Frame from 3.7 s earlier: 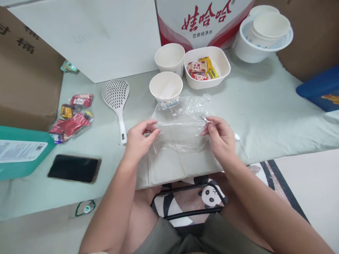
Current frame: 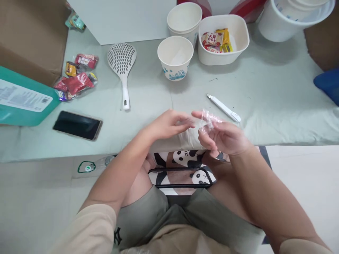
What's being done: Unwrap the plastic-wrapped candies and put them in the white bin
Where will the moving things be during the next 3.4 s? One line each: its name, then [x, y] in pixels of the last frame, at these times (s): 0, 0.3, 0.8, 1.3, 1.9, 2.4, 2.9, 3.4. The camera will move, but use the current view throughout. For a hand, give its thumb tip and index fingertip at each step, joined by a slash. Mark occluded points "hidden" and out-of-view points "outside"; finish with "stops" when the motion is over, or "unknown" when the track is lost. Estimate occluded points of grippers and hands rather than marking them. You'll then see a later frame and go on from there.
clear plastic wrap sheet: [206, 121] [195, 123] [194, 120] [198, 118] [192, 120] [174, 109] [183, 76] [179, 48]
right hand: [210, 122]/[186, 118] [200, 116]/[190, 107] [199, 136]/[200, 143] [199, 138]/[183, 124] [193, 136]/[187, 134] [176, 111]/[180, 106] [184, 81]/[193, 82] [180, 66]/[188, 66]

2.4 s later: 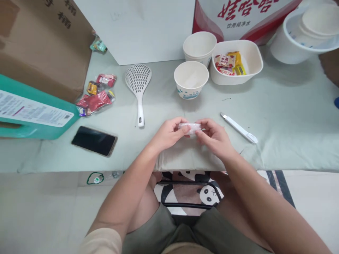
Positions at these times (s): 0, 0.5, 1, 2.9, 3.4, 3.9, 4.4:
clear plastic wrap sheet: [191, 129] [201, 98] [199, 74] hidden hidden hidden hidden
clear plastic candy wrap: [99, 102] [99, 102] [99, 102] [130, 118] [205, 189] [213, 210] [214, 189]
bunch of yellow, red and beige candies: [99, 102] [99, 102] [99, 102] [130, 117] [205, 189] [213, 210] [214, 189]
left hand: [196, 126]/[190, 127] [177, 118]/[176, 124] [166, 110]/[176, 122] [95, 105]/[89, 119] [205, 176]/[205, 168] [216, 211]/[211, 190] [219, 192]/[210, 174]
right hand: [194, 132]/[196, 125] [203, 103]/[212, 104] [200, 90]/[206, 89] [135, 122]/[136, 115] [211, 185]/[207, 175] [218, 206]/[209, 191] [224, 188]/[218, 185]

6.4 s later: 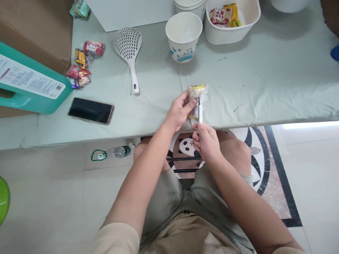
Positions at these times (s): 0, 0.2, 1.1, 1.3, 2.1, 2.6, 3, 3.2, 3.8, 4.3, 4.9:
clear plastic candy wrap: [198, 99] [197, 100] [198, 101] [197, 100] [195, 102] [185, 80] [190, 83] [190, 82] [189, 80] [184, 86] [189, 97]
bunch of yellow, red and beige candies: [197, 101] [196, 101] [197, 101] [196, 100] [195, 102] [185, 80] [189, 83] [190, 82] [188, 80] [182, 82] [193, 90]
white utility knife: [200, 116] [199, 121] [200, 136] [200, 137] [235, 107] [213, 77] stops
left hand: [200, 98]/[199, 92] [200, 98]/[198, 92] [200, 98]/[198, 92] [198, 98]/[198, 92] [197, 97]/[196, 92] [187, 74]/[187, 73] [192, 80]/[191, 75] [193, 77]/[191, 73] [191, 74]/[187, 73] [183, 61]/[180, 72] [197, 102]/[196, 79]
right hand: [194, 121]/[193, 128] [194, 125]/[192, 132] [194, 137]/[191, 143] [195, 139]/[192, 145] [224, 124]/[225, 107] [209, 90]/[209, 78] [191, 99]/[189, 100] [196, 95]/[195, 96] [191, 97]/[192, 93] [193, 104]/[193, 107] [198, 95]/[197, 87]

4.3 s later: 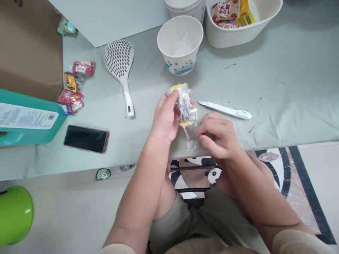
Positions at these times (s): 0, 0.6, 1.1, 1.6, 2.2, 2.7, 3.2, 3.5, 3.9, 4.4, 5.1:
clear plastic candy wrap: [186, 113] [194, 123] [200, 121] [195, 108] [193, 111] [190, 113] [195, 118] [196, 120] [199, 121] [202, 122] [191, 105]
bunch of yellow, red and beige candies: [184, 105] [197, 114] [201, 118] [193, 111] [188, 112] [182, 110] [191, 120] [191, 119] [191, 119] [191, 119] [183, 106]
left hand: [183, 83]/[180, 91] [204, 133]/[201, 98] [212, 124]/[208, 114] [200, 99]/[192, 98] [194, 99]/[186, 98] [184, 91]/[186, 96] [204, 111]/[199, 109] [200, 109]/[197, 110] [200, 108]/[195, 111] [202, 108]/[196, 110] [188, 100]/[181, 100]
right hand: [199, 136]/[200, 140] [204, 120]/[204, 113] [228, 99]/[230, 102] [194, 122]/[200, 118] [203, 113]/[206, 121] [227, 104]/[223, 113] [193, 124]/[212, 100] [212, 112]/[217, 104] [223, 105]/[220, 110] [228, 100]/[232, 97] [199, 120]/[195, 121]

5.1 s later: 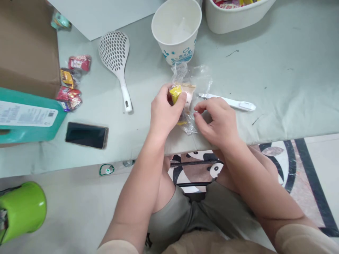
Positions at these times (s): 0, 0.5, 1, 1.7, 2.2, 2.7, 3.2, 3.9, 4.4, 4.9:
clear plastic candy wrap: [189, 97] [183, 97] [183, 96] [180, 103] [176, 113] [170, 112] [168, 112] [166, 112] [171, 128] [177, 121]
bunch of yellow, red and beige candies: [182, 99] [177, 99] [169, 117] stops
left hand: [186, 93]/[179, 92] [177, 122]/[186, 115] [180, 125]/[185, 122] [165, 133]/[165, 137] [153, 135]/[155, 139] [144, 111]/[143, 114] [149, 107]/[143, 94] [150, 111]/[141, 94] [141, 111]/[141, 105] [148, 104]/[150, 96]
right hand: [198, 114]/[194, 114] [192, 117]/[188, 114] [189, 120]/[190, 117] [190, 119]/[188, 115] [191, 119]/[190, 117] [191, 119]/[191, 119] [192, 119]/[192, 118] [191, 120]/[186, 110] [201, 117]/[195, 111] [186, 96]/[184, 93]

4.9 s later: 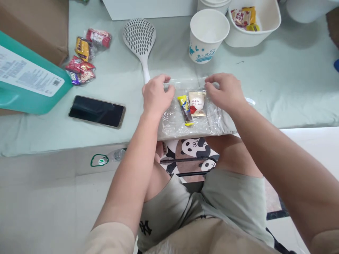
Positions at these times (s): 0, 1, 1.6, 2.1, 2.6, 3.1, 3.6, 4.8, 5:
clear plastic candy wrap: [192, 108] [186, 113] [194, 111] [187, 106] [187, 106] [198, 109] [198, 113] [210, 112] [212, 114]
bunch of yellow, red and beige candies: [192, 107] [189, 106] [214, 93] [247, 51] [252, 16] stops
left hand: [169, 88]/[172, 82] [173, 101]/[186, 92] [175, 98]/[185, 91] [198, 93]/[204, 91] [201, 90]/[206, 78] [196, 84]/[196, 88] [184, 86]/[179, 90] [182, 95]/[174, 72] [189, 108]/[190, 76]
right hand: [205, 86]/[201, 85] [188, 111]/[192, 99] [214, 97]/[209, 92] [244, 57]/[241, 50] [245, 41]/[250, 16] [229, 136]/[229, 129] [224, 111]/[227, 114] [232, 107]/[233, 108] [236, 105]/[237, 104]

